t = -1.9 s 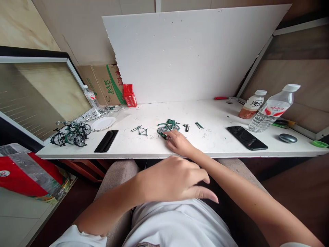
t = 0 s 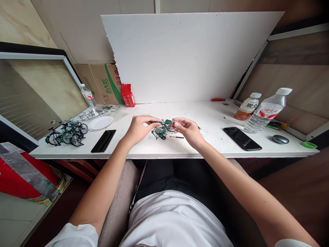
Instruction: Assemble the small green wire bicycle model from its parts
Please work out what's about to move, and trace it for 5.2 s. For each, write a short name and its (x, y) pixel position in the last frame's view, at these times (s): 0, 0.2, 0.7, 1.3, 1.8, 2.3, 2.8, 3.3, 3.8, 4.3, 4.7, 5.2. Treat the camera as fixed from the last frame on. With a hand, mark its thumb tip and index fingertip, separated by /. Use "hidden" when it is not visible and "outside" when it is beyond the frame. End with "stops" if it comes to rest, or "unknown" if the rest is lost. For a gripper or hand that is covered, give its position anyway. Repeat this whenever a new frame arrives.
green model bicycle frame: (159, 128) (164, 131) (166, 132) (166, 133) (165, 133) (164, 140) (155, 132) (161, 133) (170, 130) (173, 132) (161, 127) (147, 129)
miniature bicycle handlebar: (173, 123) (176, 123) (176, 127) (176, 127) (174, 131) (173, 131) (159, 122) (162, 123) (165, 122) (165, 126) (158, 118) (147, 120)
left hand: (163, 124)/(162, 122) (167, 127)/(169, 126) (170, 127)/(172, 126) (168, 127)/(172, 126) (165, 127)/(172, 129) (170, 130)/(170, 122) (159, 119)/(156, 118) (162, 120)/(158, 122) (163, 121)/(158, 116) (169, 131)/(170, 129) (157, 119)/(157, 124) (146, 117)/(142, 124)
right hand: (174, 123)/(172, 121) (178, 120)/(175, 122) (177, 125)/(173, 128) (176, 126)/(175, 128) (171, 131)/(174, 129) (172, 131)/(172, 130) (180, 119)/(179, 123) (165, 128)/(166, 131) (171, 127)/(169, 132) (170, 130)/(171, 134) (175, 124)/(174, 129) (171, 135)/(169, 130)

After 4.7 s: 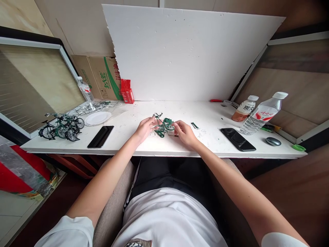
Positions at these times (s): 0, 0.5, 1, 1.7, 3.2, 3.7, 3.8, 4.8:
green model bicycle frame: (160, 124) (145, 126) (146, 126) stops
miniature bicycle handlebar: (158, 115) (146, 117) (147, 117) (148, 118) (148, 118) stops
left hand: (157, 117)/(156, 122) (145, 114)/(141, 121) (147, 115)/(143, 121) stops
right hand: (174, 123)/(172, 127) (170, 134)/(167, 129) (170, 134)/(168, 133) (170, 133)/(168, 133) (169, 135)/(168, 126) (168, 133)/(166, 129) (169, 133)/(167, 129) (173, 130)/(171, 130)

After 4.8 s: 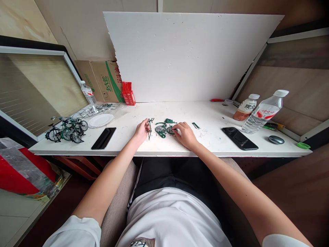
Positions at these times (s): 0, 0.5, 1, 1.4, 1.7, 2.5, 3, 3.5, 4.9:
green model bicycle frame: (150, 129) (150, 129) (150, 129) (151, 130) (151, 130) (152, 131) (153, 131) (153, 132) (154, 135)
miniature bicycle handlebar: (152, 120) (152, 120) (153, 120) (153, 121) (154, 121) (156, 123) (157, 124) (158, 124) hidden
left hand: (149, 117)/(147, 124) (149, 118)/(147, 123) (150, 119)/(147, 123) (151, 118)/(148, 123) (151, 117)/(148, 123) (153, 118)/(150, 125) (155, 119)/(151, 125) (156, 120)/(152, 127) (160, 123)/(156, 130)

